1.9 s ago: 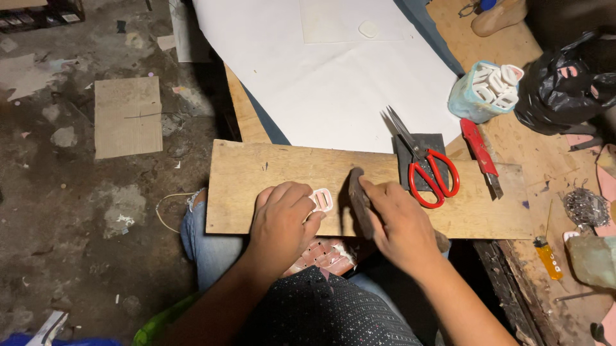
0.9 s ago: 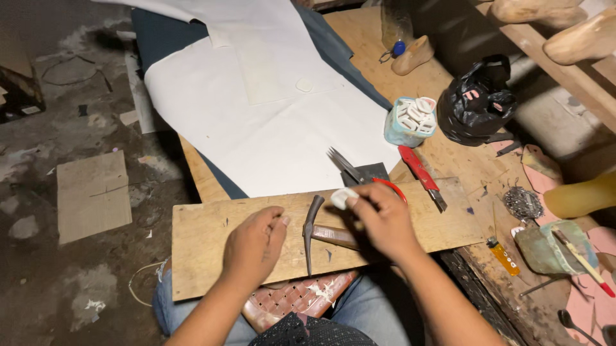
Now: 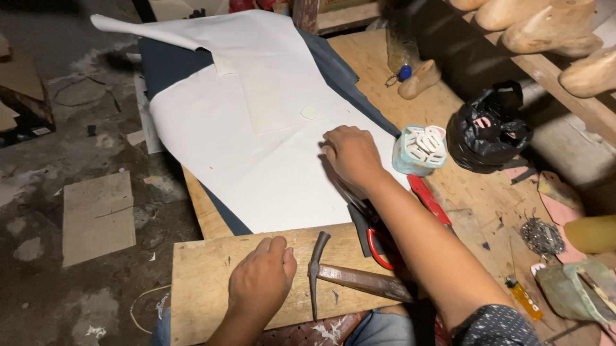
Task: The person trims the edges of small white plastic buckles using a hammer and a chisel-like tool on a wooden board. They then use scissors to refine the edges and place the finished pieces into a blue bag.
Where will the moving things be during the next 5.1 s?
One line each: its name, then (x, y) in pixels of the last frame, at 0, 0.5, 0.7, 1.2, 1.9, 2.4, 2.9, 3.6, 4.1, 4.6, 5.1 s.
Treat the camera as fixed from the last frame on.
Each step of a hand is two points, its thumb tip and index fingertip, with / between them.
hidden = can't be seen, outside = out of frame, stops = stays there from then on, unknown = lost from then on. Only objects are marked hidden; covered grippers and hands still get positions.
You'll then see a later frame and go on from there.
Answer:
red-handled scissors: (372, 231) (372, 231) (372, 231) (372, 231) (359, 266) (330, 315) (327, 318) (318, 315) (319, 318) (323, 329) (324, 318)
white rounded-square buckle: (311, 112) (306, 113) (301, 120) (298, 286) (272, 265) (270, 266) (265, 267) (264, 270) (264, 272) (253, 271) (268, 266)
left hand: (289, 252)/(279, 255) (293, 254)/(284, 257) (294, 255)/(285, 257) (300, 288)/(298, 261) (268, 267)/(264, 255) (263, 266)/(265, 253) (263, 271)/(259, 258) (262, 268)/(259, 264) (261, 271)/(259, 265) (254, 270)/(248, 255) (256, 266)/(260, 269)
right hand: (324, 148)/(327, 138) (311, 117)/(312, 102) (302, 120)/(301, 114) (339, 272)/(338, 251) (374, 284)/(362, 269) (343, 334)/(335, 327) (336, 336)/(336, 328) (336, 335)/(328, 321) (336, 335)/(330, 324) outside/(332, 337) (337, 337)/(324, 330)

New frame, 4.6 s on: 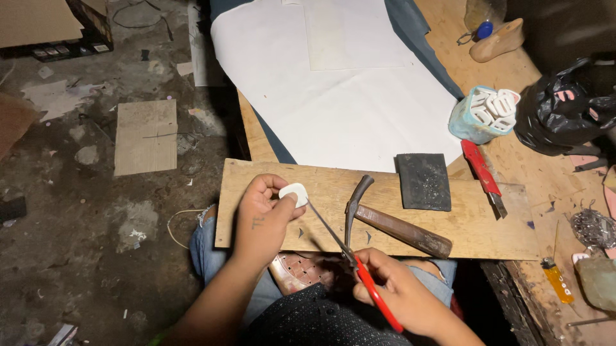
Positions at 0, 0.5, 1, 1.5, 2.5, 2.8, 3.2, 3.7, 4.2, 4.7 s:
white rounded-square buckle: (294, 195) (309, 192) (311, 193) (311, 194) (301, 189) (307, 193) (304, 198) stops
left hand: (292, 197)/(289, 183) (296, 192)/(299, 196) (298, 195)/(302, 196) (299, 196)/(304, 198) (294, 196)/(294, 182) (302, 203)/(301, 188) (301, 202)/(300, 191) (301, 202)/(301, 193) (303, 204)/(304, 196) (294, 191)/(303, 197)
right hand: (353, 292)/(352, 271) (357, 272)/(344, 266) (357, 272)/(351, 263) (354, 271)/(346, 267) (351, 283)/(351, 270) (348, 281)/(352, 267) (350, 278)/(349, 264) stops

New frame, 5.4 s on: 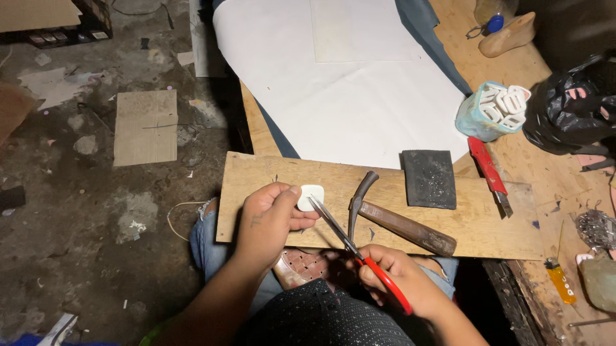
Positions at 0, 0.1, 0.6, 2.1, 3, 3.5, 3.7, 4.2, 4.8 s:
white rounded-square buckle: (310, 198) (309, 198) (311, 200) (303, 188) (311, 198) (314, 199) (313, 200) (300, 184) (311, 200)
left hand: (295, 189)/(307, 199) (295, 189)/(306, 200) (298, 193)/(306, 199) (296, 196)/(294, 182) (294, 190)/(307, 195) (297, 191)/(309, 200) (298, 191)/(308, 201) (295, 191)/(294, 184) (297, 192)/(306, 195)

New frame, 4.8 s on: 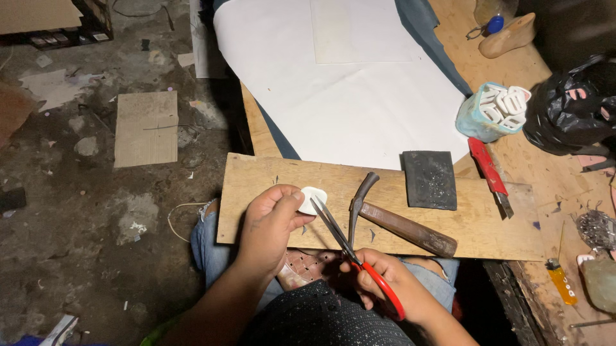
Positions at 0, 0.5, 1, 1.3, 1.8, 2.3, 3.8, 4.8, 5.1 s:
cobbler's hammer with wooden handle: (390, 221) (390, 221) (390, 221) (390, 221) (377, 217) (367, 268) (388, 240) (383, 271) (380, 268)
red-handled scissors: (352, 256) (349, 251) (414, 193) (425, 169) (431, 172) stops
white rounded-square buckle: (312, 201) (312, 199) (301, 197) (301, 194) (319, 202) (332, 209) (344, 239) (338, 241) (340, 236)
left hand: (297, 193)/(307, 196) (297, 197)/(307, 199) (301, 202)/(298, 183) (294, 198)/(294, 181) (307, 207)/(307, 195) (325, 218)/(328, 208) (333, 237)/(338, 235) (325, 236)/(329, 233) (328, 235)/(331, 233)
right hand: (356, 273)/(347, 273) (351, 278)/(351, 270) (419, 218)/(442, 205) (430, 189)/(445, 176) (376, 229)/(385, 208) (356, 265)/(352, 244) (363, 249)/(364, 239) (346, 271)/(363, 260) (345, 268)/(362, 260)

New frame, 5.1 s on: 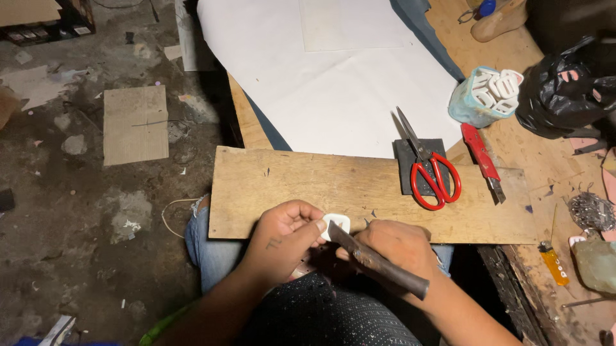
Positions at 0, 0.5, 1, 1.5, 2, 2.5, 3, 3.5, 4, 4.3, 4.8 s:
cobbler's hammer with wooden handle: (374, 258) (388, 196) (364, 188) (360, 203) (370, 210) (374, 186) (373, 241) (374, 237) (365, 245) (356, 249) (368, 241)
white rounded-square buckle: (335, 227) (327, 198) (324, 196) (327, 199) (329, 198) (335, 187) (329, 194) (333, 209) (329, 201) (330, 200) (337, 217)
left hand: (322, 226)/(325, 224) (318, 214)/(320, 207) (316, 207)/(320, 204) (313, 210)/(317, 185) (327, 210)/(324, 197) (327, 205)/(328, 189) (318, 199)/(320, 185) (322, 213)/(331, 203) (315, 208)/(320, 198) (316, 206)/(321, 200) (321, 222)/(328, 208)
right hand: (340, 258)/(357, 250) (382, 213)/(389, 200) (354, 203)/(363, 197) (349, 219)/(352, 199) (364, 226)/(361, 196) (376, 201)/(371, 189) (363, 250)/(364, 220) (356, 248)/(356, 223) (356, 250)/(357, 225) (349, 255)/(349, 229) (352, 251)/(349, 230)

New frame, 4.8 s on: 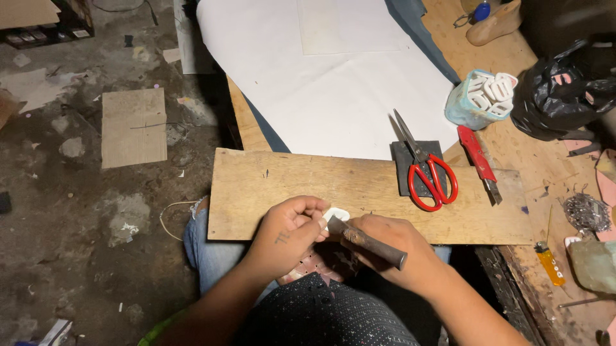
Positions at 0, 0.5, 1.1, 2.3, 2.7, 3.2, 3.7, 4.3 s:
cobbler's hammer with wooden handle: (366, 242) (376, 239) (359, 255) (361, 251) (369, 202) (355, 217) (341, 205) (353, 210)
white rounded-square buckle: (335, 218) (323, 217) (323, 223) (319, 203) (316, 202) stops
left hand: (319, 224)/(327, 209) (322, 222)/(328, 206) (321, 230)/(333, 224) (308, 207)/(310, 199) (304, 220)/(307, 212) (311, 215)/(308, 210) (309, 213)/(310, 207) (316, 215)/(311, 211)
right hand: (351, 252)/(348, 230) (356, 249)/(355, 235) (348, 257)/(343, 231) (351, 253)/(353, 235) (358, 222)/(361, 210) (355, 235)/(345, 208) (339, 221)/(332, 196) (345, 224)/(343, 200)

